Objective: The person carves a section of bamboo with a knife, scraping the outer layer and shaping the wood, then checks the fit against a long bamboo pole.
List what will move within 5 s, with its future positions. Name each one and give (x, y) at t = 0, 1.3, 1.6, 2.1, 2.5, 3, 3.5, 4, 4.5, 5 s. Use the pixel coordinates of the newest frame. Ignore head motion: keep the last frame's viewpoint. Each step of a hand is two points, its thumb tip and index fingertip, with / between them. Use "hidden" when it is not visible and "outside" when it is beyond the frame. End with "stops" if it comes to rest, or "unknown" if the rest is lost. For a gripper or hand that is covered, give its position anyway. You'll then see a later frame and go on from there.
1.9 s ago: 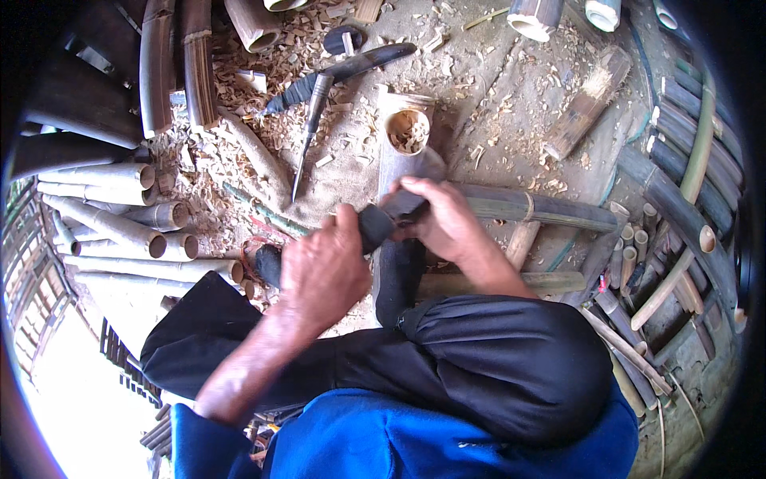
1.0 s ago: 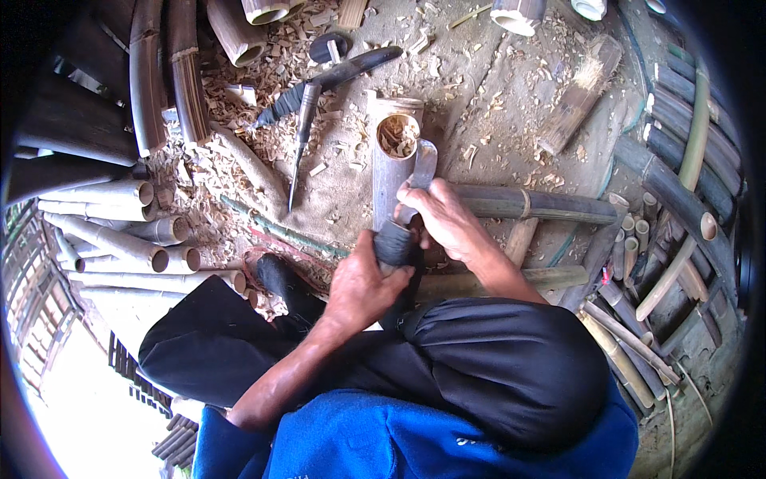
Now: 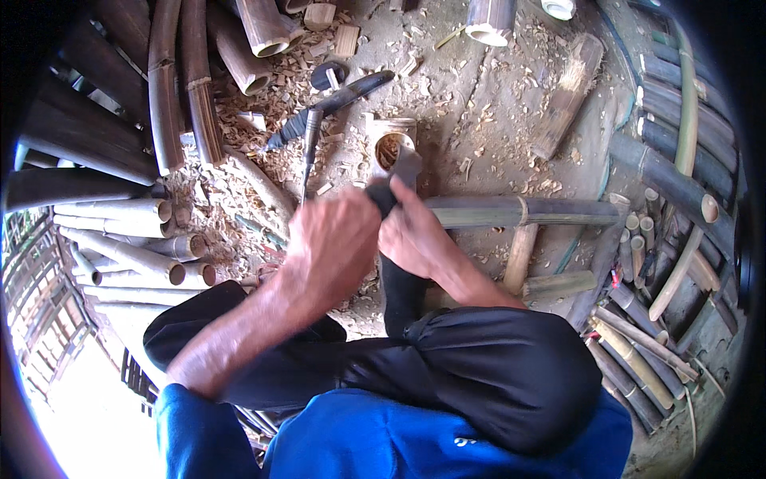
curved knife with black-wrapped handle: (383, 194) hidden (443, 190) (397, 224) (356, 234) (335, 208) (380, 227) (414, 204) (448, 182) hidden
left hand: (360, 235)/(357, 221) (441, 144)/(407, 63) (462, 214)/(491, 128) (405, 239)/(466, 189) (320, 257)/(315, 234) (307, 231)/(312, 214) (384, 264)/(360, 249) (351, 164)/(349, 167) (463, 218)/(512, 191) (450, 143)/(468, 81)
right hand: (400, 182)/(370, 183) (454, 131)/(456, 121) (462, 206)/(454, 184) (392, 222)/(401, 195) (390, 197)/(365, 211) (371, 181)/(355, 192) (385, 185)/(384, 203) (398, 144)/(371, 142) (447, 201)/(451, 178) (449, 127)/(443, 116)

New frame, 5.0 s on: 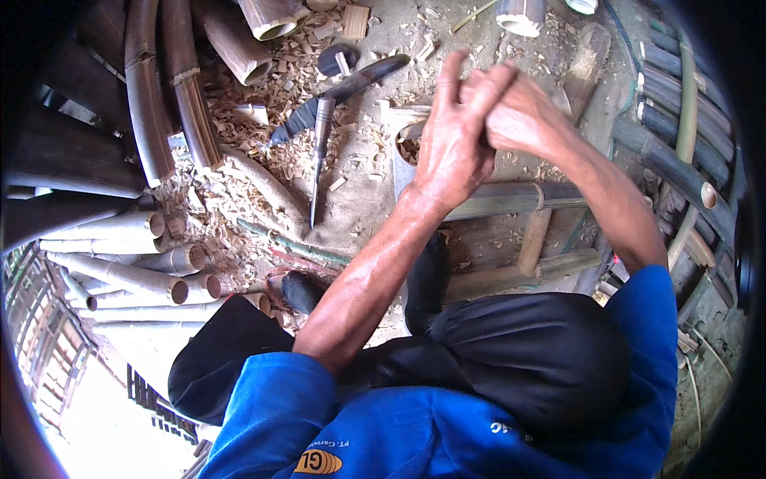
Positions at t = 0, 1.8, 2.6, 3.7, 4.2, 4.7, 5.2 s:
curved knife with black-wrapped handle: hidden (482, 179) (496, 198) (358, 209) (457, 196) (471, 147) (480, 109)
left hand: (482, 134)/(508, 74) (491, 191)/(502, 112) (488, 208)/(500, 132) (343, 245)/(336, 230) (447, 275)/(431, 244) (495, 178)/(544, 142) (464, 129)/(428, 61)
right hand: (475, 117)/(468, 105) (474, 180)/(464, 162) (465, 194)/(457, 149) (387, 176)/(378, 191) (449, 199)/(438, 199) (477, 158)/(474, 134) (440, 106)/(443, 101)

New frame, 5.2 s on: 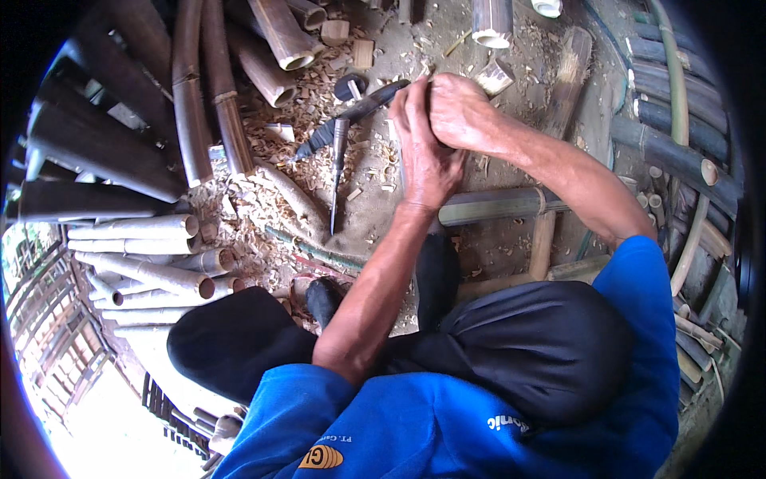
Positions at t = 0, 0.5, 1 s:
curved knife with black-wrapped handle: (481, 125) (486, 98) (484, 98)
long metal chisel: (337, 168) (342, 127) (343, 160)
left hand: (457, 137)/(417, 80) (355, 149)/(333, 138) (298, 113)/(312, 112)
right hand: (441, 123)/(443, 119) (482, 108)/(491, 89) (543, 112)/(578, 111)

